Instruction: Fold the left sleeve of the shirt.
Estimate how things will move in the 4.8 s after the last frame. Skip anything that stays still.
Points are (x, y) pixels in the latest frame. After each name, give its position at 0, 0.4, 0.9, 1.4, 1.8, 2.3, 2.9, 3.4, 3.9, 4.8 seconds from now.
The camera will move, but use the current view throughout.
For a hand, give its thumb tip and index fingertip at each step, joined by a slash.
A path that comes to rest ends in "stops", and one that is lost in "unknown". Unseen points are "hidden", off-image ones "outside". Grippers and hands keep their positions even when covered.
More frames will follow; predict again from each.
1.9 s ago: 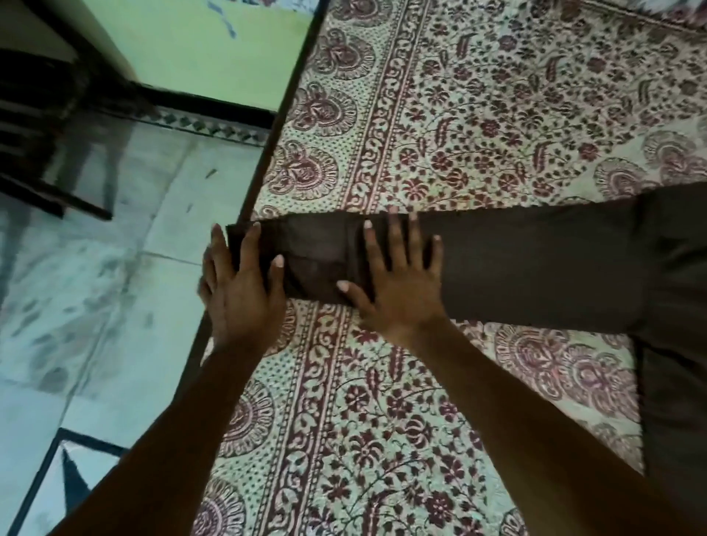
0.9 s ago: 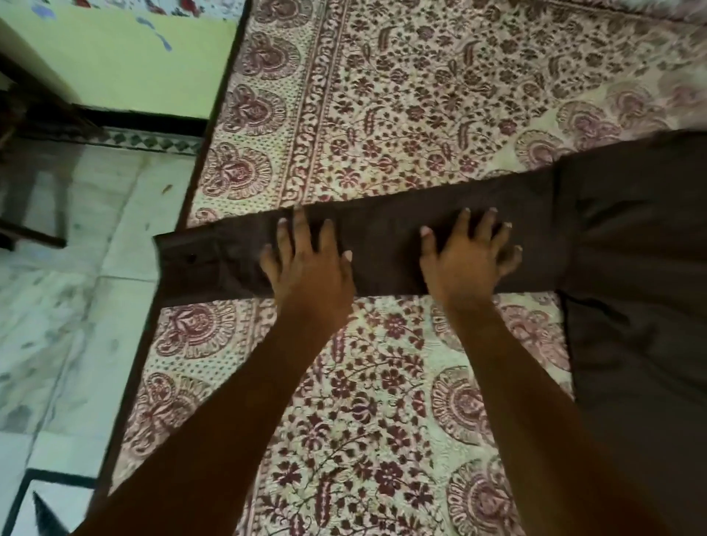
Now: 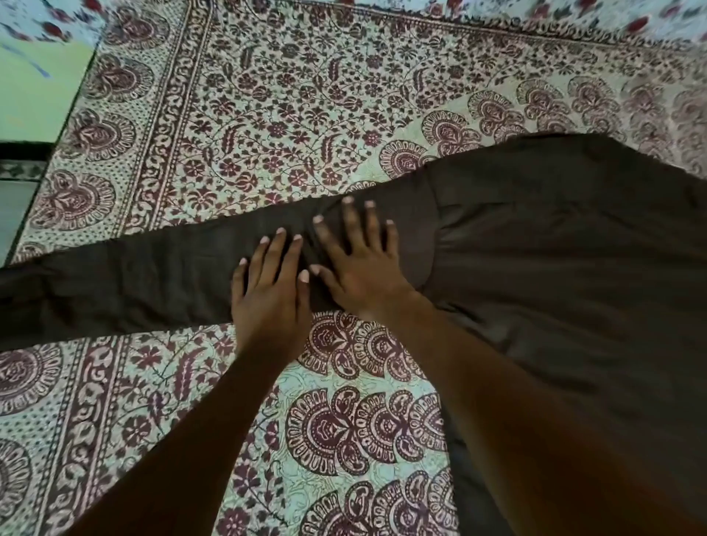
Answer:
left hand: (300, 274)/(292, 239) (108, 337)/(72, 301) (25, 368)/outside (189, 355)/(188, 303) (438, 326)/(444, 284) (489, 509)/(492, 434) outside/(497, 529) (524, 415)/(504, 352) outside outside
right hand: (313, 260)/(319, 214) (184, 301)/(214, 249) (43, 332)/(59, 283) (312, 281)/(343, 244) (458, 375)/(487, 335) (572, 441)/(589, 395) outside/(638, 535) (571, 424)/(592, 372) (622, 529)/(640, 471) outside

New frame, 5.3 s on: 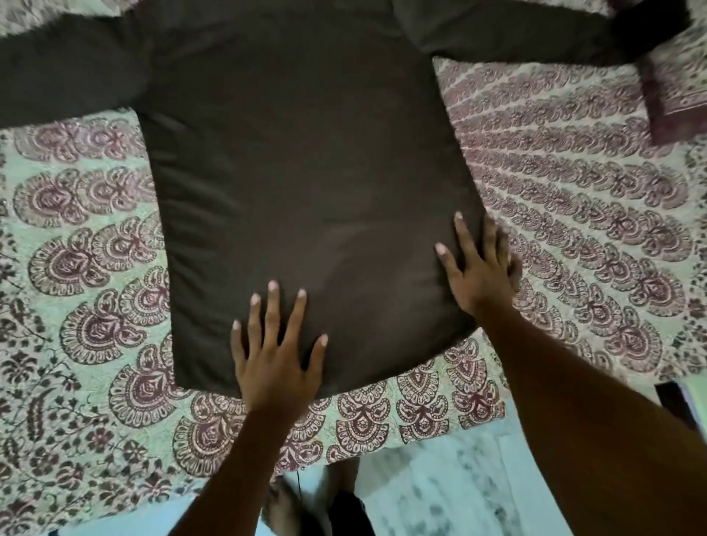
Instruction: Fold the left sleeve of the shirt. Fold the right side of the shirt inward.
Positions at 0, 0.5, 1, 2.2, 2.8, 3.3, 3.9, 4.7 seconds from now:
dark brown long-sleeved shirt: (304, 144) (304, 144) (304, 144) (304, 144) (164, 103) (188, 110) (309, 195) (341, 198)
left hand: (320, 337)/(295, 294) (316, 373)/(276, 327) (263, 426)/(228, 381) outside outside outside (103, 97)/(79, 53) (269, 83)/(266, 56)
right hand: (441, 245)/(461, 216) (438, 335)/(454, 290) (379, 367)/(408, 322) (0, 212)/(8, 206) outside outside outside (450, 22)/outside

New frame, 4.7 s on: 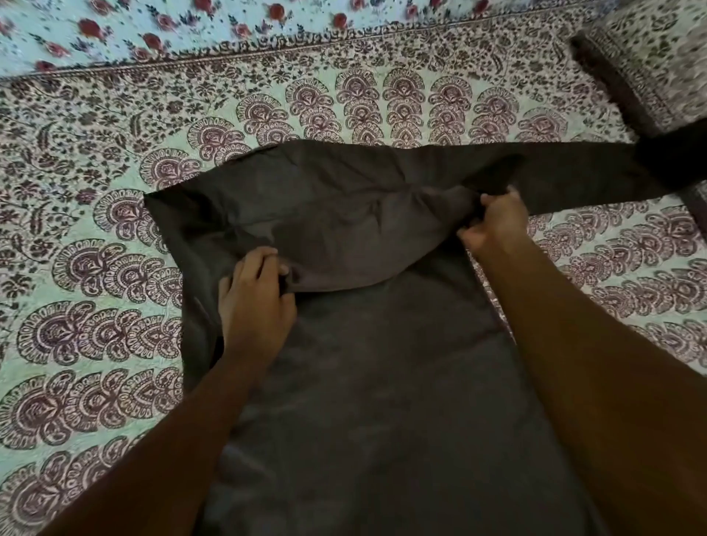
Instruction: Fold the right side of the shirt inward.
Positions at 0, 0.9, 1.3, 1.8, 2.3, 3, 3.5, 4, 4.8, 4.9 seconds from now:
dark brown long-sleeved shirt: (365, 343) (369, 339) (367, 330) (371, 340) (352, 343) (350, 332) (357, 334) (358, 332) (374, 356) (374, 356)
left hand: (284, 302)/(278, 274) (327, 287)/(321, 238) (328, 277)/(305, 237) (226, 284)/(188, 262) (174, 277)/(180, 273) (189, 287)/(170, 267) (197, 323)/(189, 290) (199, 324)/(186, 291) outside/(237, 480) outside/(246, 496)
right hand: (479, 203)/(491, 174) (503, 206)/(534, 200) (453, 216)/(468, 193) (285, 255)/(282, 227) (177, 215)/(188, 196) (183, 200)/(191, 179) (194, 227)/(194, 199) (166, 243)/(159, 209) (252, 408)/(254, 348) (250, 458)/(241, 390)

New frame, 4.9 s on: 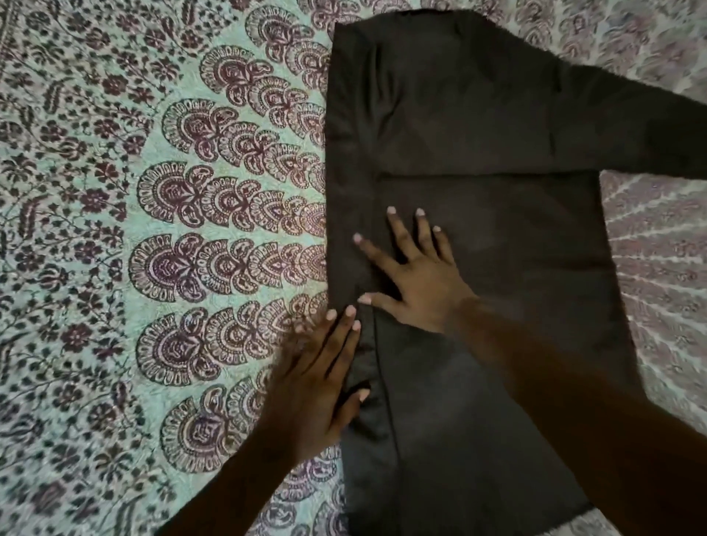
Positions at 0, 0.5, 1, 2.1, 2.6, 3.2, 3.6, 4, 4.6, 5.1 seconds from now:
dark brown long-sleeved shirt: (486, 243) (486, 243) (486, 243) (486, 243) (486, 243) (486, 243) (486, 243) (482, 218) (534, 257) (526, 274)
left hand: (361, 383)/(349, 324) (409, 475)/(379, 414) (351, 521)/(340, 468) (394, 520)/(375, 456) (361, 479)/(366, 444) (520, 262)/(508, 228) (587, 215)/(568, 163) (582, 216)/(559, 167) (533, 156)/(532, 156) (410, 321)/(418, 276)
right hand: (363, 292)/(365, 234) (372, 362)/(357, 310) (423, 491)/(388, 467) (398, 437)/(376, 396) (445, 466)/(431, 436) (585, 260)/(575, 236) (675, 224)/(672, 200) (663, 151)/(696, 138) (670, 170)/(689, 167) (500, 371)/(515, 387)

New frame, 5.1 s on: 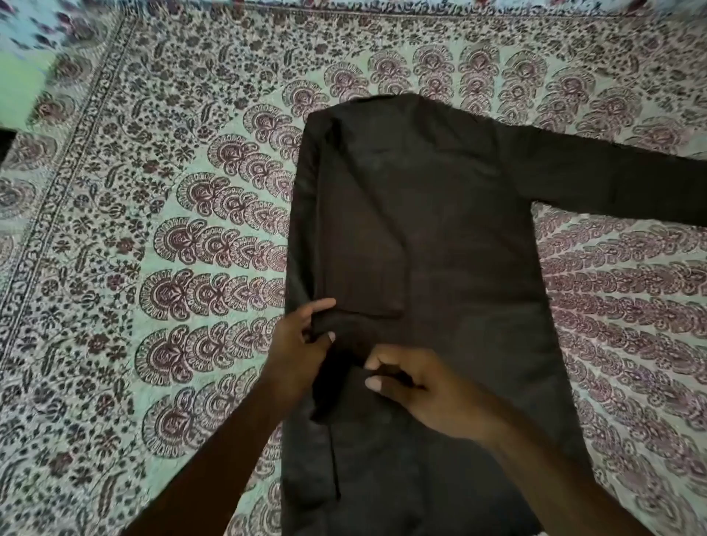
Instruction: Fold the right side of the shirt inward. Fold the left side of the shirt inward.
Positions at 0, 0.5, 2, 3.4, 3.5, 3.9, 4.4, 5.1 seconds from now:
left hand: (329, 340)/(334, 304) (322, 391)/(319, 348) (334, 331)/(315, 278) (333, 332)/(313, 277) (333, 332)/(313, 276) (335, 364)/(326, 312) (339, 438)/(327, 328) (520, 317)/(509, 281)
right hand: (366, 377)/(373, 390) (353, 484)/(352, 471) (342, 275)/(327, 248) (373, 273)/(387, 234) (376, 268)/(394, 227) (355, 361)/(360, 316) (368, 468)/(366, 391) (561, 320)/(559, 308)

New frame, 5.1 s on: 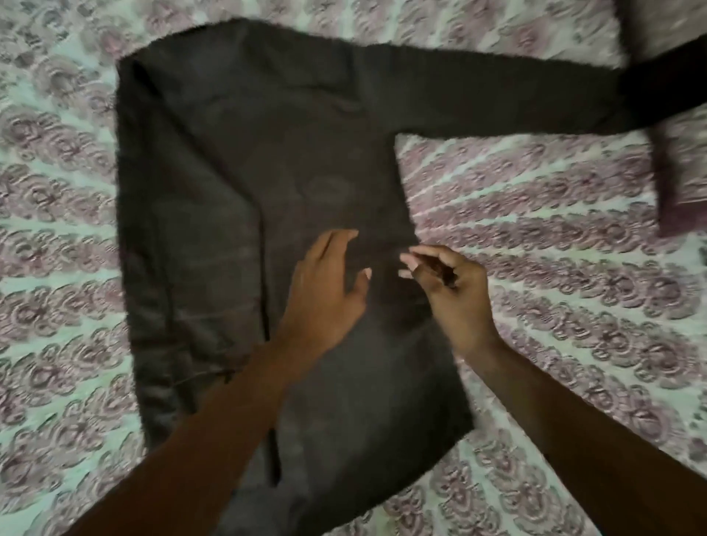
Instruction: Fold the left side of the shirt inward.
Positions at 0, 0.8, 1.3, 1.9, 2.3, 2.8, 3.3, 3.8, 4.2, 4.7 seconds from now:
dark brown long-sleeved shirt: (276, 254) (354, 167) (296, 187) (269, 257) (266, 256) (253, 253) (258, 255) (249, 259) (256, 275) (259, 279)
left hand: (366, 271)/(355, 233) (531, 185)/(508, 115) (510, 90)/(488, 100) (132, 159)/(157, 118) outside (95, 164)/(93, 135) (153, 194)/(150, 147) (330, 245)/(348, 223) (368, 261)/(360, 231) (380, 373)/(384, 314)
right hand: (413, 264)/(412, 252) (643, 113)/(646, 113) (482, 197)/(479, 166) (341, 111)/(356, 123) (255, 134)/(252, 133) (192, 153)/(217, 156) (304, 227)/(337, 207) (354, 272)/(374, 248) (401, 424)/(411, 394) (379, 459)/(391, 405)

